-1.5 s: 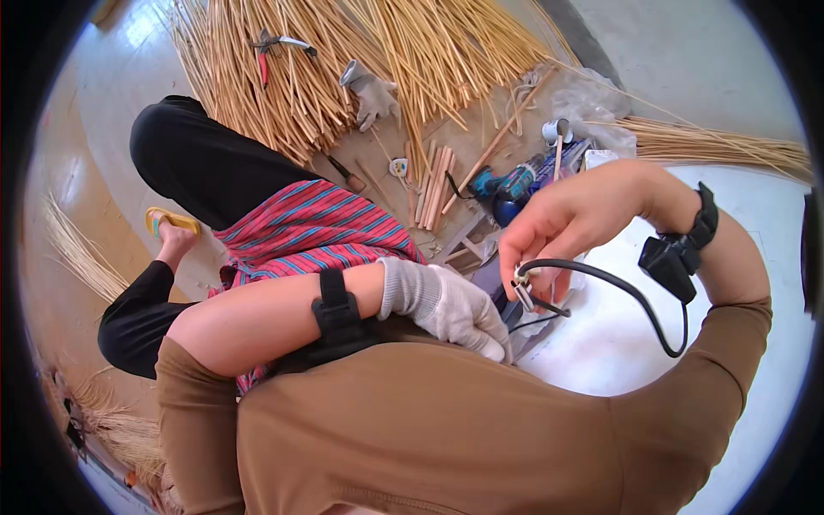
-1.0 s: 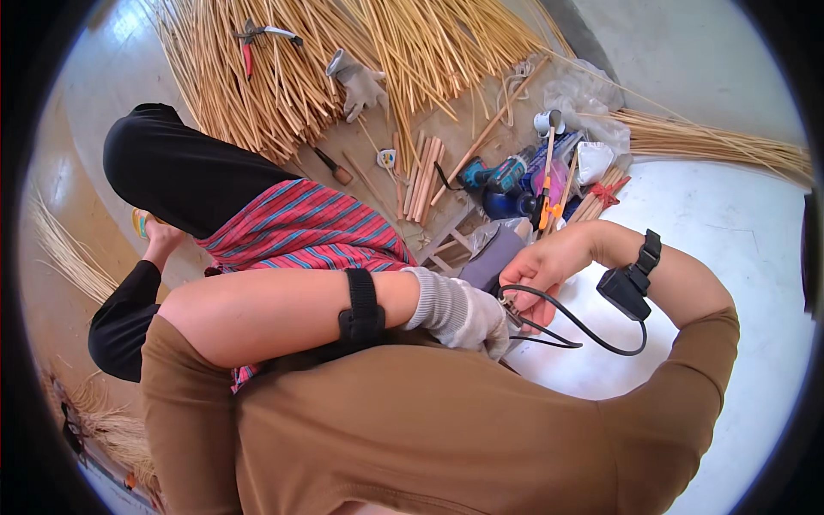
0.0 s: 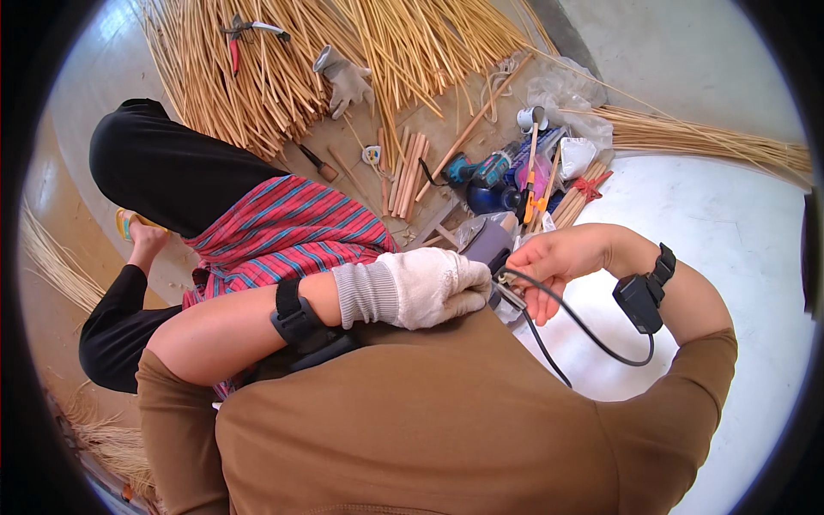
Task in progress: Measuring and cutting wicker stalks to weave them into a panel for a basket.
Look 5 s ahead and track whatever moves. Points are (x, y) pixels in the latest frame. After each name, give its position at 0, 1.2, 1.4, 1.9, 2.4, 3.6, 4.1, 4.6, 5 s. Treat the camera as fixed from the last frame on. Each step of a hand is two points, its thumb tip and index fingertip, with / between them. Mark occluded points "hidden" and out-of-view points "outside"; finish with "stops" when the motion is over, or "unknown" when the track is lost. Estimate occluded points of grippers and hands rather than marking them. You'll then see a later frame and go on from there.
left hand: (476, 308)/(479, 294) (480, 326)/(468, 322) (480, 328)/(464, 326) (479, 311)/(461, 318) (471, 312)/(463, 322) (465, 322)/(458, 332) (461, 335)/(473, 323) (455, 335)/(469, 324) (471, 345)/(491, 339)
right hand: (511, 275)/(523, 292) (513, 303)/(525, 309) (520, 311)/(532, 317) (483, 308)/(519, 320) (484, 316)/(525, 319) (478, 350)/(495, 339) (482, 329)/(501, 343) (485, 330)/(494, 346) (489, 332)/(473, 348)

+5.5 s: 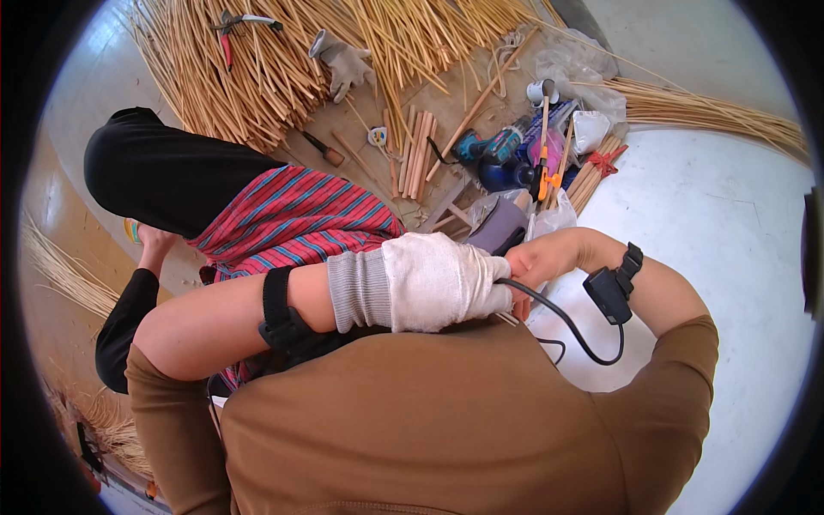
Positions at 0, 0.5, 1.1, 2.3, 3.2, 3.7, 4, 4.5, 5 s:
large tied bundle of wicker stalks: (227, 70) (227, 70) (227, 70) (227, 70) (227, 70) (227, 70) (227, 70) (227, 70) (152, 19)
left hand: (470, 315)/(495, 301) (477, 311)/(493, 301) (473, 300)/(475, 288) (468, 298)/(467, 288) (471, 293)/(468, 282) (390, 186)/(416, 190) (217, 192)/(232, 174) (122, 304)/(120, 292) (97, 382)/(77, 356)
right hand: (504, 300)/(495, 314) (521, 279)/(524, 284) (512, 287)/(515, 298) (505, 298)/(539, 275) (501, 316)/(526, 297) (505, 97)/(512, 95) (322, 26)/(327, 22) (178, 141)/(185, 147) (206, 137)/(194, 130)

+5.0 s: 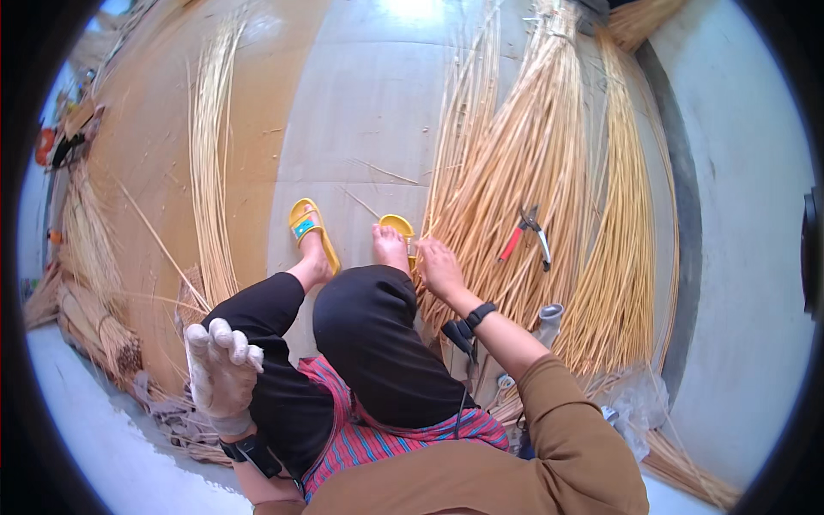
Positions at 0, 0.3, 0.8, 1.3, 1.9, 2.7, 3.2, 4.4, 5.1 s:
large tied bundle of wicker stalks: (521, 174) (509, 171) (512, 184) (499, 161) (499, 161) (499, 161) (499, 161) (499, 161) (508, 179)
small bunch of loose wicker stalks: (463, 116) (463, 116) (463, 116) (463, 116) (455, 149) (456, 159) (437, 150) (422, 184) (422, 184)
left hand: (198, 369)/(198, 326) (213, 382)/(229, 347) (213, 354)/(226, 326) (225, 358)/(234, 342) (238, 336)/(256, 320) (225, 335)/(247, 324) (225, 344)/(245, 335) (240, 335)/(257, 326) (246, 330)/(263, 320)
right hand: (421, 262)/(419, 245) (433, 260)/(436, 250) (478, 278)/(477, 270) (434, 196)/(458, 182) (477, 204)/(481, 193) (484, 205)/(489, 203) (439, 207)/(452, 199) (441, 212)/(441, 213) (460, 248)/(459, 240)

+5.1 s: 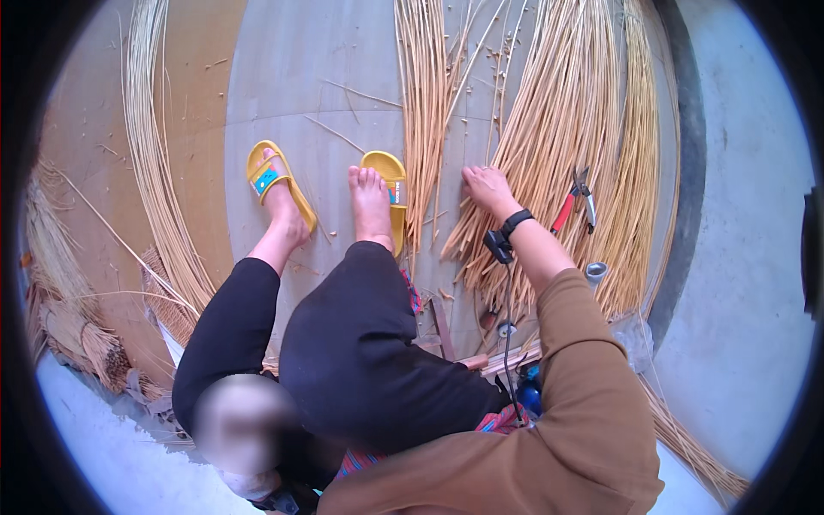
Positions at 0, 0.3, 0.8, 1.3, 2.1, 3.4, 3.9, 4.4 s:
red and white handled pruning shears: (578, 191) (578, 191) (578, 191) (578, 191) (578, 191) (567, 185) (589, 237) (552, 306)
single long wicker stalk: hidden hidden hidden hidden (442, 161) (314, 294) (328, 303) (327, 285)
large tied bundle of wicker stalks: (556, 122) (557, 120) (559, 145) stops
left hand: (249, 454)/(259, 407) (249, 448)/(257, 399) (255, 439)/(254, 387) (304, 384)/(292, 369) (176, 505)/(169, 500) (365, 305)/(364, 282) (382, 313)/(386, 288) (395, 294)/(398, 277)
right hand: (469, 186)/(468, 176) (488, 169)/(492, 160) (456, 150)/(463, 149) (453, 174)/(465, 163) (441, 175)/(443, 169) (547, 202)/(585, 183) (562, 285)/(557, 254) (486, 391)/(497, 367)

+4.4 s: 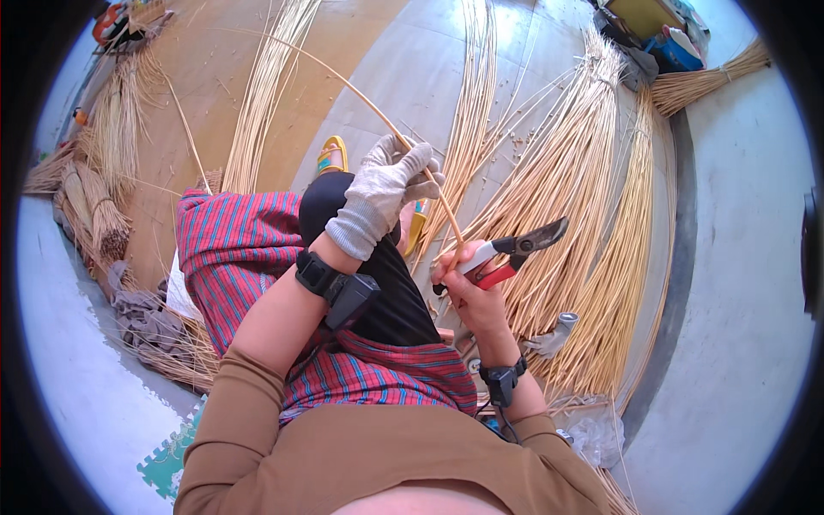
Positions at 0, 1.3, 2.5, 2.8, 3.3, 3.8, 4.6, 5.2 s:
red and white handled pruning shears: (510, 254) (476, 268) (539, 301) stops
small blue and silver tape measure: (477, 366) (477, 366) hidden hidden (540, 268) hidden hidden hidden
rectangular woven wicker panel: (196, 216) (196, 216) (196, 216) (196, 216) (196, 216) (220, 235) (210, 243) (304, 234)
left hand: (422, 146)/(424, 149) (435, 158)/(424, 158) (157, 198)/(168, 181) (189, 277)/(192, 276) (258, 288)/(262, 290) (224, 271)/(228, 271) (206, 305)/(213, 302) (221, 300)/(237, 294)
right hand: (449, 277)/(461, 258) (469, 282)/(483, 279) (467, 357)/(486, 354) (473, 353)/(479, 349) (562, 253)/(565, 237) (433, 253)/(434, 241) (527, 164)/(531, 154) (418, 236)/(406, 240)

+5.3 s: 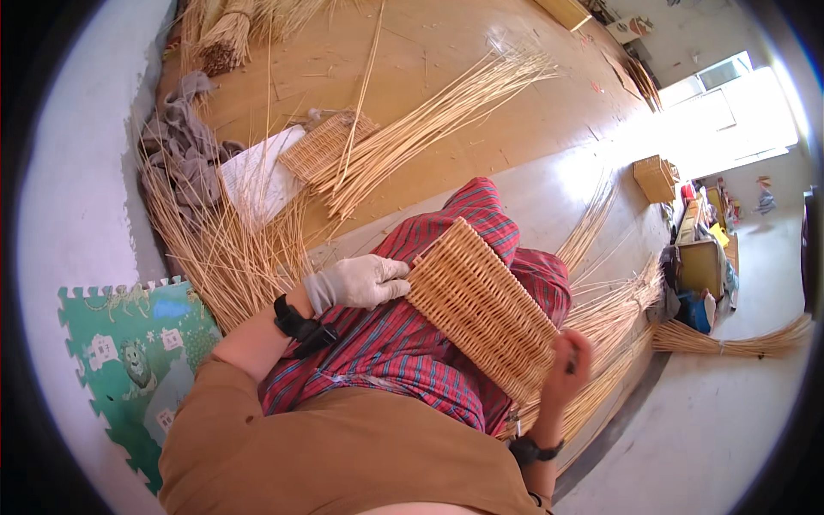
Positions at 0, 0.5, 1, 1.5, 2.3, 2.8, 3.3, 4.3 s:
small blue and silver tape measure: (572, 363) (496, 356) (531, 377) (495, 398) (545, 387) (580, 378) (570, 372) (555, 391)
left hand: (409, 290)/(411, 284) (418, 229)/(416, 230) (373, 197)/(376, 178) (485, 394)/(495, 378) (461, 270)/(440, 229) (445, 273)/(425, 222) (442, 269)/(433, 225) (388, 285)/(387, 246)
right hand: (561, 341)/(566, 335) (489, 337)/(492, 333) (513, 367)/(522, 353) (470, 409)/(503, 360) (545, 370)/(540, 372) (573, 359)/(570, 364) (564, 353)/(563, 359) (562, 366)/(552, 368)

